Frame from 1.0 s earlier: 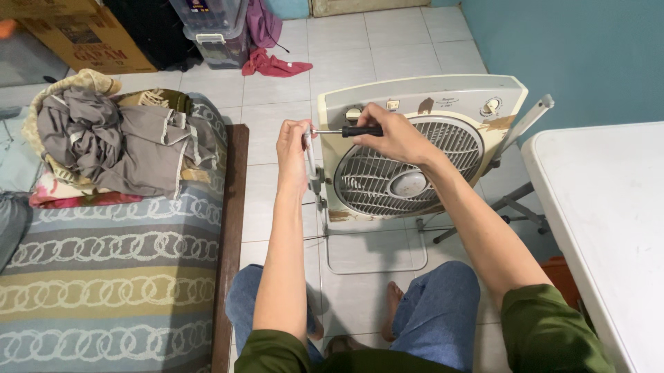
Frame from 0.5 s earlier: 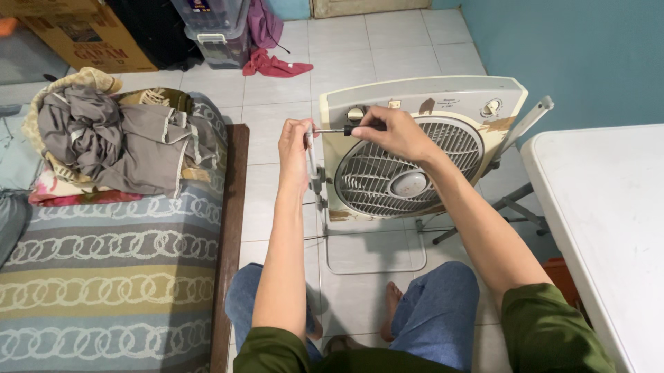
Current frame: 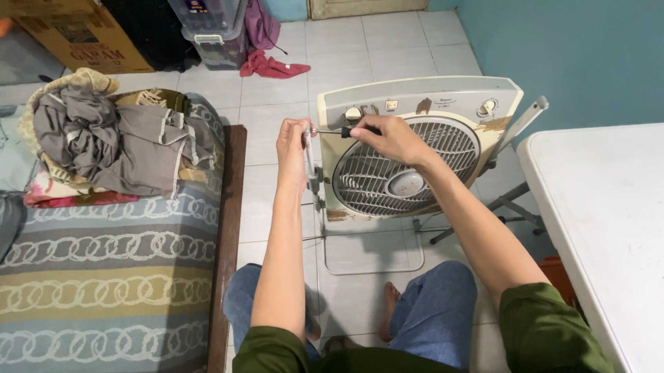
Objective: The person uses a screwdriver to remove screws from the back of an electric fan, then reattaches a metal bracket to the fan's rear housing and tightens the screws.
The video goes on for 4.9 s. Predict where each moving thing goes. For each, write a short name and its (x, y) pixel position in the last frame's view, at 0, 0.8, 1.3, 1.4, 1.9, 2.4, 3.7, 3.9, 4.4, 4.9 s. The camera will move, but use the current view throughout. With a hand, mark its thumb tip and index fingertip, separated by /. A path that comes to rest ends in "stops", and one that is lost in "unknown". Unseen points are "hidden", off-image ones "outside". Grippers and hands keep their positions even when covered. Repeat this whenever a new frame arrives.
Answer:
left hand: (302, 122)/(307, 127) (302, 122)/(307, 127) (303, 122)/(308, 127) (303, 123)/(308, 128) (304, 122)/(307, 128) (303, 123)/(307, 128) (303, 122)/(307, 127) (315, 133)/(320, 125) (332, 137)/(331, 130) (325, 137)/(315, 119)
right hand: (355, 136)/(359, 136) (354, 133)/(360, 132) (352, 132)/(360, 138) (351, 141)/(360, 131) (350, 141)/(359, 131) (350, 136)/(357, 134) (344, 132)/(354, 147) (349, 144)/(352, 133) (362, 143)/(359, 124) (381, 122)/(374, 136)

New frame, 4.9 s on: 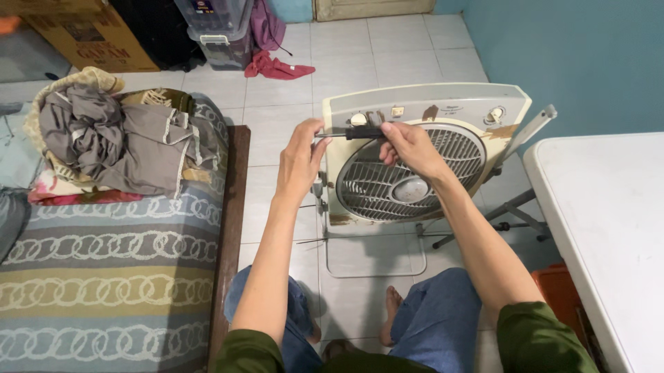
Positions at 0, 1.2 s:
right hand: (386, 125)/(378, 140) (388, 126)/(380, 122)

